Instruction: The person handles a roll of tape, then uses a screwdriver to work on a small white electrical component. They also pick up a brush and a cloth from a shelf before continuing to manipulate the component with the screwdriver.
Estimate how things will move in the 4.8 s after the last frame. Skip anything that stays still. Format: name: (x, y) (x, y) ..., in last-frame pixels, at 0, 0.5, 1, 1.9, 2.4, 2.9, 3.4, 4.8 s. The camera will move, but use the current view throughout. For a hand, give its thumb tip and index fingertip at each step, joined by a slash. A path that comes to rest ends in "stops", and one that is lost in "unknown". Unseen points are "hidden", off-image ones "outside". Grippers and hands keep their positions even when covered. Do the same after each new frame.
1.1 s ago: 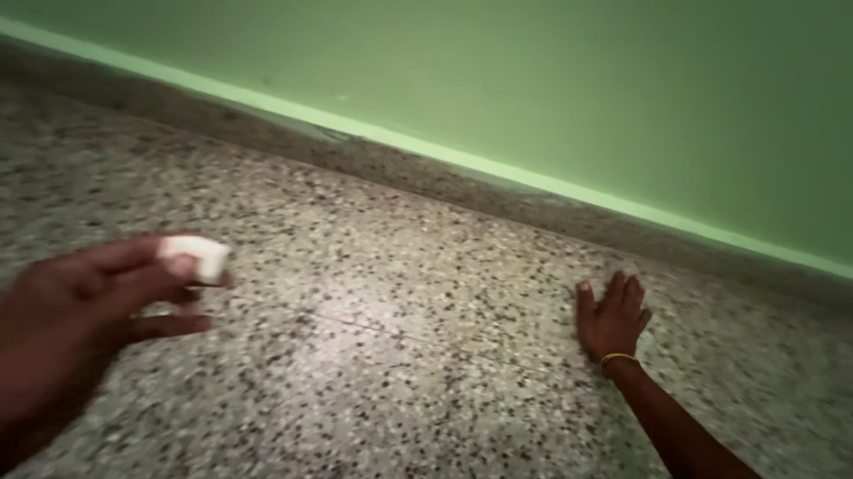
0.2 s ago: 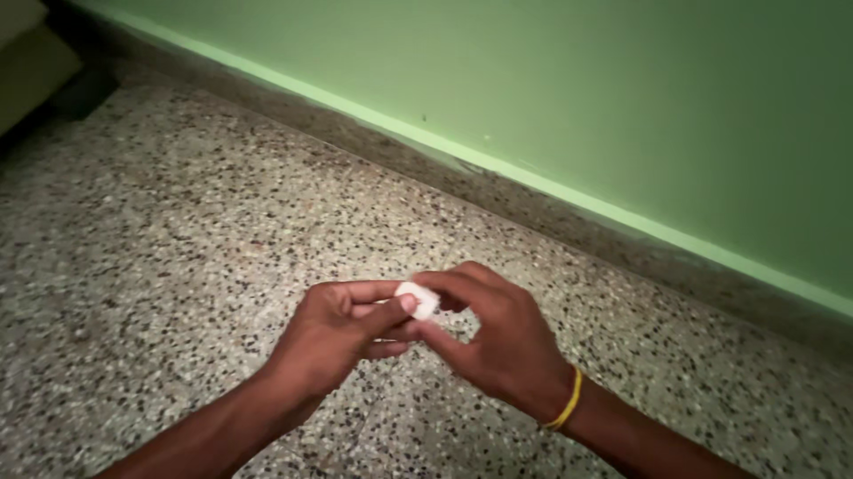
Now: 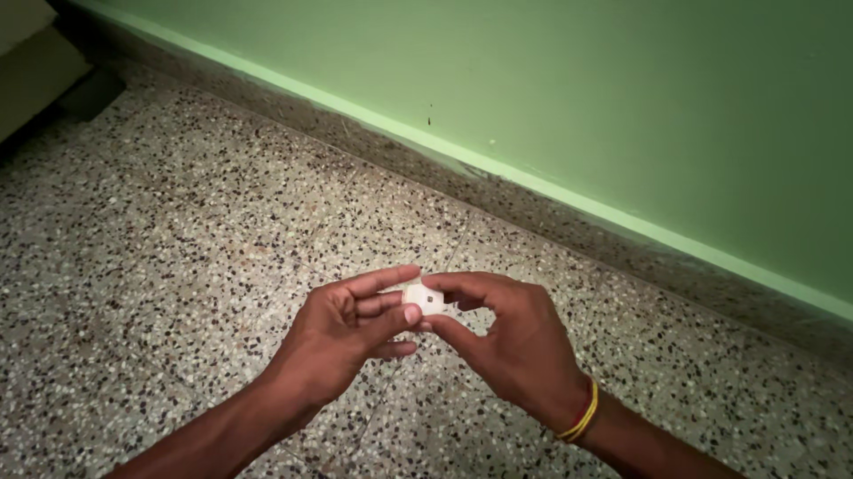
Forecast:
small white electrical component: (424, 299) (434, 311) (435, 317) (437, 283) (432, 177) hidden hidden hidden
left hand: (414, 311)/(421, 274) (423, 332)/(430, 295) (424, 336)/(432, 298) (430, 293)/(440, 275) (409, 164)/(427, 176) unknown
right hand: (424, 323)/(428, 279) (438, 336)/(435, 302) (450, 337)/(438, 311) (449, 306)/(447, 282) (446, 189)/(449, 168) unknown

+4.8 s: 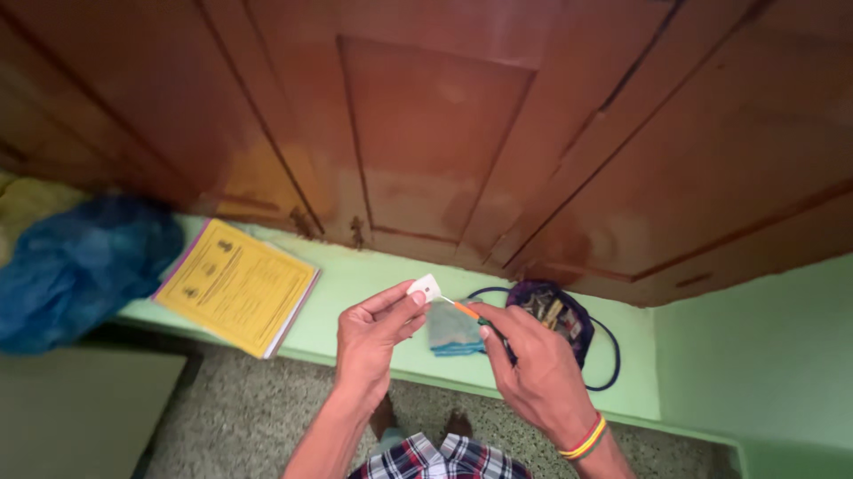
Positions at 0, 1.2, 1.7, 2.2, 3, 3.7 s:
small white electrical component: (425, 287) (447, 281) stops
orange and green screwdriver: (472, 314) (475, 304) (483, 309) (490, 309) (475, 302) (489, 312)
left hand: (418, 301)/(419, 285) (443, 290)/(440, 273) stops
right hand: (484, 329)/(474, 307) (482, 327)/(494, 314) (474, 321)/(488, 304) (476, 310)/(491, 305) (473, 308)/(479, 302) (479, 308)/(479, 318)

